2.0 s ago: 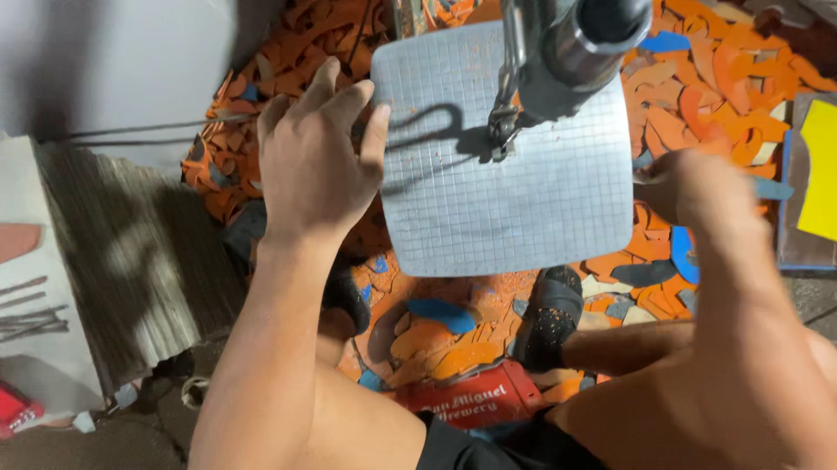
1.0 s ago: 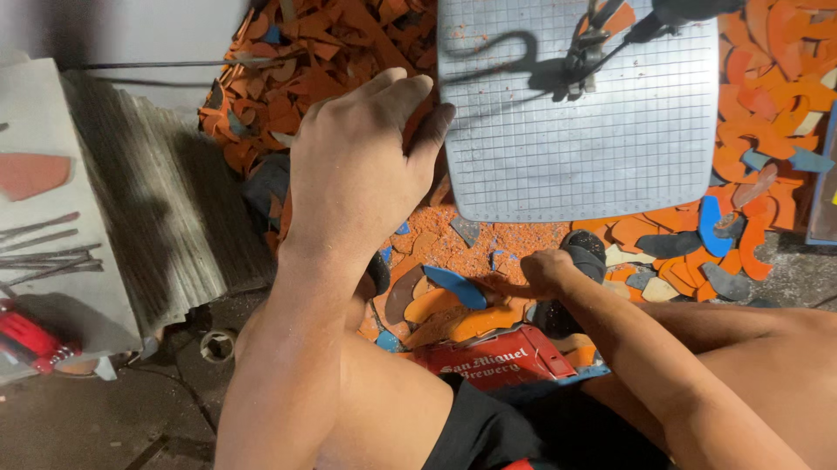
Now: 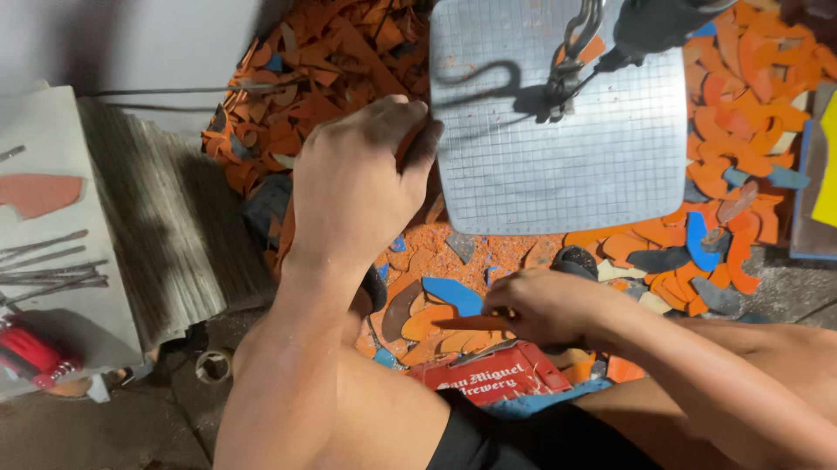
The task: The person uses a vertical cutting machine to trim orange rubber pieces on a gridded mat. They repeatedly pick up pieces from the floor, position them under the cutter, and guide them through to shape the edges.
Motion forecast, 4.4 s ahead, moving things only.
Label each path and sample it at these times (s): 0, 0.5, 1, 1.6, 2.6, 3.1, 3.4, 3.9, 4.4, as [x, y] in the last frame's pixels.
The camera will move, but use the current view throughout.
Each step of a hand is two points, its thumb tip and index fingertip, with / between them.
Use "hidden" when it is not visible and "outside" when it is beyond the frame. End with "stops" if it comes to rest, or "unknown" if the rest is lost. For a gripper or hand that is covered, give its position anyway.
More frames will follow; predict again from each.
curved orange rubber piece: [476, 322] [602, 120] [606, 114] [607, 112] [589, 116] [581, 109] [573, 107] [588, 113] [590, 114]
left hand: [439, 126]/[424, 119] [524, 198]/[515, 166] [525, 180]/[526, 157] [523, 174]/[522, 160] [494, 118]/[491, 97] [502, 97]/[474, 61] [493, 73]/[470, 45] [559, 179]/[509, 120] [547, 154]/[508, 95]
right hand: [506, 323]/[494, 319] [631, 188]/[598, 163] [630, 156]/[608, 115] [636, 150]/[613, 113] [582, 159]/[603, 127] [563, 162]/[599, 125] [551, 165]/[589, 122] [632, 182]/[613, 158] [603, 196]/[601, 169]

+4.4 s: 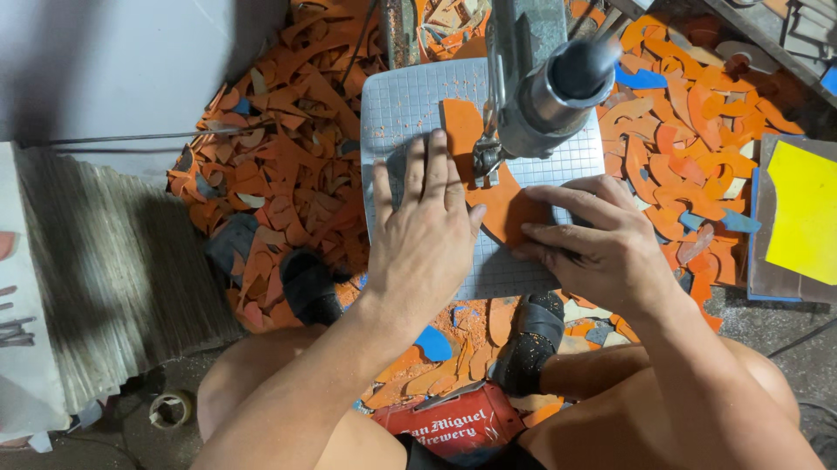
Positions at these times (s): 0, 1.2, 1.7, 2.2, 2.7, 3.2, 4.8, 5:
curved orange rubber piece: [492, 191] [489, 191] [485, 191] [490, 167] [499, 153] [511, 148] [593, 126] [613, 119]
left hand: [482, 211]/[444, 155] [458, 166]/[465, 114] [449, 165]/[464, 93] [475, 204]/[447, 171] [488, 221]/[453, 172] [478, 206]/[456, 156] [455, 137]/[467, 148] [453, 114]/[455, 84]
right hand: [536, 252]/[530, 228] [471, 232]/[491, 218] [459, 225]/[481, 209] [523, 235]/[516, 179] [513, 218]/[505, 171] [512, 211]/[508, 164] [509, 188]/[512, 148] [541, 166]/[535, 149]

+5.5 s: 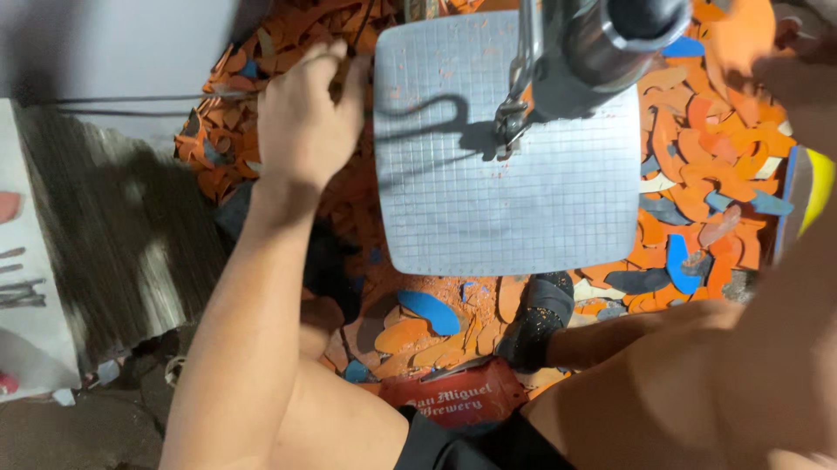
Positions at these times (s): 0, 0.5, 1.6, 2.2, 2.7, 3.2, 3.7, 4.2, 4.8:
curved orange rubber piece: [402, 334] [395, 332] [513, 217] [667, 202] [528, 181] [523, 177] [524, 172] [520, 168] [521, 165]
left hand: [346, 85]/[339, 63] [410, 318]/[399, 313] [484, 274]/[499, 214] [490, 245]/[503, 164] [475, 253]/[468, 219] [473, 232]/[466, 194] [471, 214]/[467, 177] [472, 211]/[465, 174] [464, 197]/[459, 169]

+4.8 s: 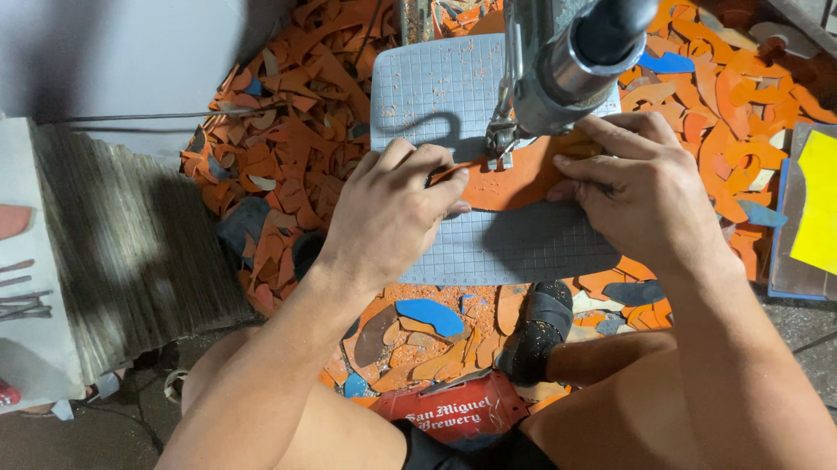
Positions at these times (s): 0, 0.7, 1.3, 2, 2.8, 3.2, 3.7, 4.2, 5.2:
curved orange rubber piece: [515, 180] [510, 181] [501, 175] [504, 177] [503, 174] [499, 177] [492, 176] [494, 170] [495, 146]
left hand: [461, 209]/[457, 183] [445, 170]/[452, 151] [451, 126]/[437, 105] [500, 217]/[458, 158] [477, 168]/[464, 124] [472, 156]/[478, 106] [467, 145]/[481, 84] [496, 209]/[464, 160] [481, 184]/[468, 139]
right hand: [583, 188]/[562, 157] [538, 211]/[550, 181] [506, 210]/[535, 193] [566, 230]/[558, 203] [513, 240]/[526, 213] [496, 231]/[511, 206] [468, 215]/[494, 191] [535, 210]/[531, 156] [527, 194]/[522, 149]

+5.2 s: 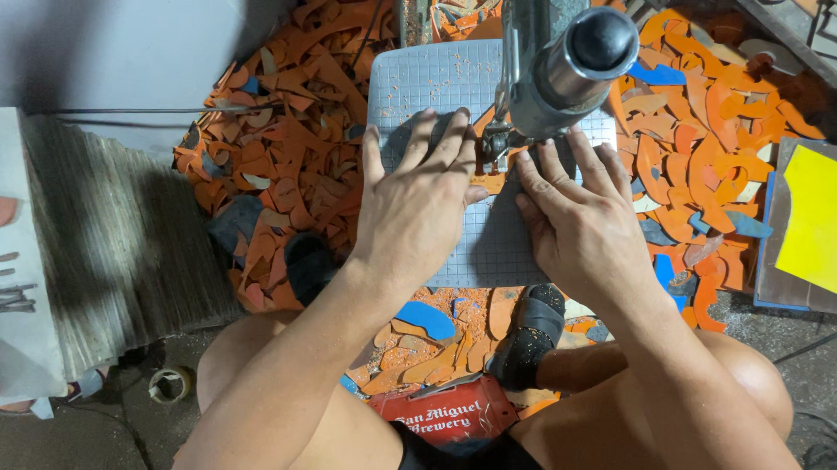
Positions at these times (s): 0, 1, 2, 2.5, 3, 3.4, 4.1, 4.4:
curved orange rubber piece: [494, 150] [509, 127] hidden hidden hidden hidden hidden hidden
curved orange rubber piece: hidden hidden hidden hidden hidden hidden [382, 363] [441, 396]
left hand: [479, 187]/[468, 142] [479, 157]/[477, 110] [423, 81]/[409, 50] [377, 317]/[364, 300] [395, 348]/[384, 328] [424, 346]/[426, 337] [389, 357]/[389, 346] [428, 396]/[429, 384]
right hand: [525, 198]/[521, 154] [530, 188]/[527, 145] [661, 126]/[656, 107] [707, 228]/[717, 214] [715, 244]/[734, 227] [711, 230]/[737, 212] [686, 236]/[713, 210] [662, 260]/[681, 211]

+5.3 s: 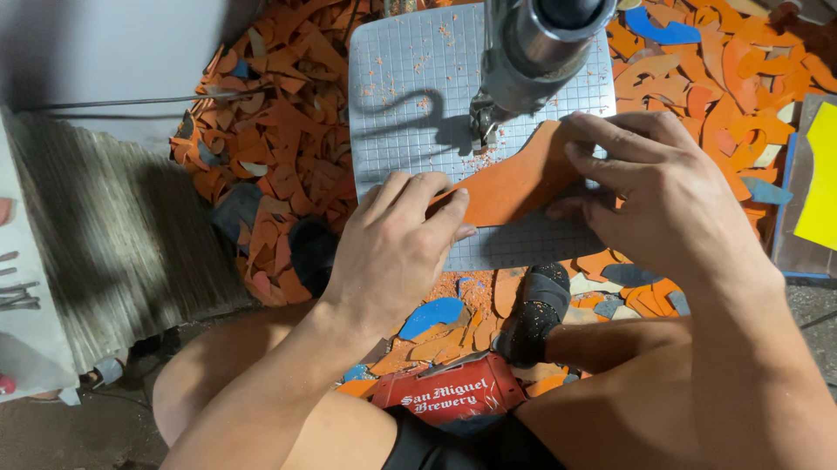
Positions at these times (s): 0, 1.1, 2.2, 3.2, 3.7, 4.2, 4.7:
curved orange rubber piece: [513, 183] [507, 167] [498, 159] [494, 157] [491, 156] [481, 158] [481, 156]
left hand: [469, 234]/[464, 196] [453, 197]/[455, 162] [431, 142]/[441, 122] [475, 176]/[444, 119] [464, 149]/[452, 94] [461, 132]/[466, 76] [466, 142]/[444, 97]
right hand: [579, 204]/[571, 165] [567, 172]/[570, 126] [506, 190]/[560, 176] [534, 221]/[543, 193] [516, 228]/[515, 194] [471, 208]/[495, 190] [501, 223]/[489, 172]

